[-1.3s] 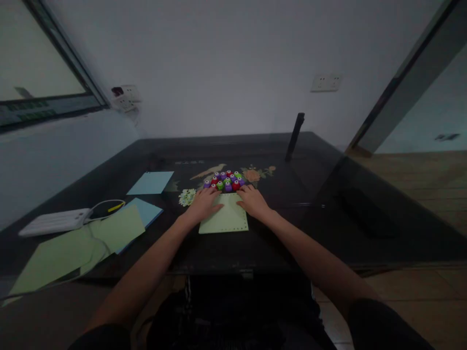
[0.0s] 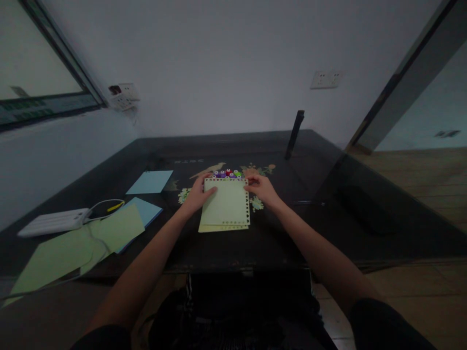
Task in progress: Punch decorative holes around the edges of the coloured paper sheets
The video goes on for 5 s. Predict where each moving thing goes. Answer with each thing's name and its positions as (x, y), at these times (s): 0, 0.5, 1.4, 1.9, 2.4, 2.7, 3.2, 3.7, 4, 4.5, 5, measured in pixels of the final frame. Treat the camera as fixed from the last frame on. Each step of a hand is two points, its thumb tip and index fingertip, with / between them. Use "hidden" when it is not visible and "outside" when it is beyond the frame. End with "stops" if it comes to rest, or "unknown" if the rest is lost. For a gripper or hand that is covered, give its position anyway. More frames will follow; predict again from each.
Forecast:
pale green punched paper sheet: (225, 201) (236, 189) (202, 165) (201, 165) (207, 166) (224, 163) (237, 164) (243, 166) (249, 169) stops
small green craft punch: (238, 174) (238, 174) (238, 174) (241, 171) (243, 168) (259, 180) (263, 186) (261, 187) (260, 190) stops
left hand: (216, 188)/(213, 175) (225, 199)/(229, 198) (209, 181)/(210, 179) (211, 181)/(213, 179) (215, 184)/(219, 185) (232, 185)/(234, 189) (247, 189)/(245, 189) (247, 192)/(246, 192) (248, 194)/(247, 200) stops
right hand: (244, 187)/(244, 181) (254, 176)/(256, 171) (244, 171)/(243, 173) (232, 172)/(238, 173) (242, 163)/(245, 168) (259, 178)/(257, 176) (261, 190)/(259, 184) (260, 191)/(260, 187) (257, 193)/(261, 191) stops

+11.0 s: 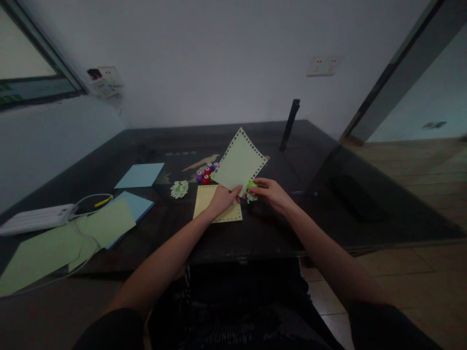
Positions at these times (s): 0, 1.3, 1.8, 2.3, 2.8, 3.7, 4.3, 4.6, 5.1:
pale green punched paper sheet: (239, 162) (236, 160) (235, 160) (236, 160) (234, 162) (238, 162) (239, 164) (245, 168) (252, 171)
small green craft punch: (251, 186) (256, 186) (257, 182) (259, 181) (289, 156) (289, 165) (287, 165) (286, 163) hidden
right hand: (249, 189)/(249, 184) (255, 179)/(256, 185) (252, 183)/(254, 181) (253, 188)/(254, 178) (287, 156)/(286, 156) (287, 167)/(288, 164) (287, 167)/(287, 163) (287, 166)/(287, 160) (270, 159)/(268, 161)

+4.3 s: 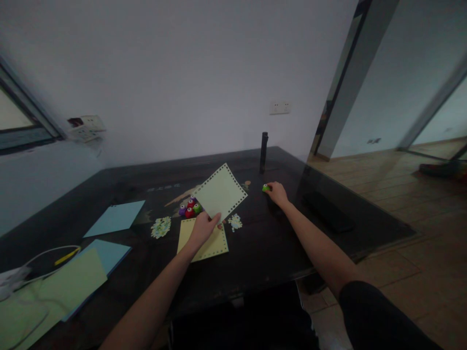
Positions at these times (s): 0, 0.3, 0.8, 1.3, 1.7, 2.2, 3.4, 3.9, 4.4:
pale green punched paper sheet: (220, 193) (226, 197) (233, 199) (235, 198) (245, 198) (276, 214) stops
left hand: (221, 215)/(221, 222) (223, 217)/(223, 222) (228, 220)/(228, 220) (218, 211)/(217, 212) (226, 211)/(227, 209) (258, 221)/(263, 217) (259, 225)/(262, 219) (259, 225)/(262, 220) (251, 218)/(252, 215)
right hand: (266, 190)/(266, 186) (265, 189)/(266, 184) (248, 186)/(246, 188) (249, 190)/(251, 189) (259, 189)/(260, 186) (285, 204)/(283, 196) (285, 208)/(283, 203) (285, 208)/(283, 203) (285, 202)/(283, 200)

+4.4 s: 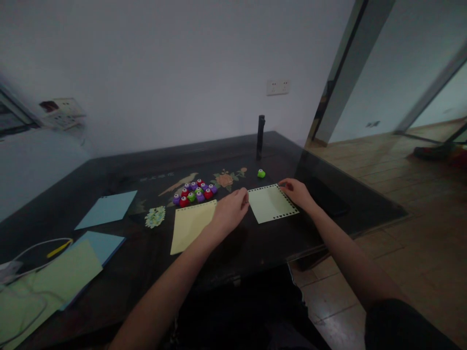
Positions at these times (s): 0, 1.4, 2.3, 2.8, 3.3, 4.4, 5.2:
yellow punched paper sheet: (195, 226) (195, 226) (196, 224) (197, 204) (199, 195) (215, 177) (216, 175)
left hand: (246, 205)/(247, 202) (187, 214)/(187, 208) (186, 210)/(183, 209) (184, 198)/(187, 194) (187, 199)/(189, 201) (174, 200)/(174, 195) (174, 199)/(172, 190)
right hand: (281, 188)/(279, 186) (212, 209)/(212, 201) (210, 203)/(212, 203) (217, 185)/(222, 186) (215, 195)/(216, 194) (225, 188)/(224, 184) (225, 186)/(224, 180)

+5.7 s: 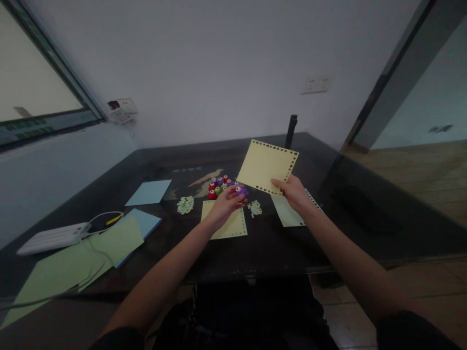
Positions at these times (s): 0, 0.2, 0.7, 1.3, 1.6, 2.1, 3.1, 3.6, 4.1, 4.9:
small purple craft punch: (240, 192) (251, 196) stops
left hand: (246, 196)/(243, 188) (255, 196)/(252, 191) (251, 196)/(251, 193) (253, 198)/(252, 196) (254, 198)/(253, 196) (254, 199)/(253, 196) (254, 198)/(251, 195) stops
right hand: (271, 182)/(270, 175) (273, 186)/(273, 179) (271, 187)/(271, 181) (270, 187)/(270, 183) (270, 187)/(270, 182) (271, 186)/(270, 182) (270, 188)/(270, 182) (268, 189)/(267, 184) stops

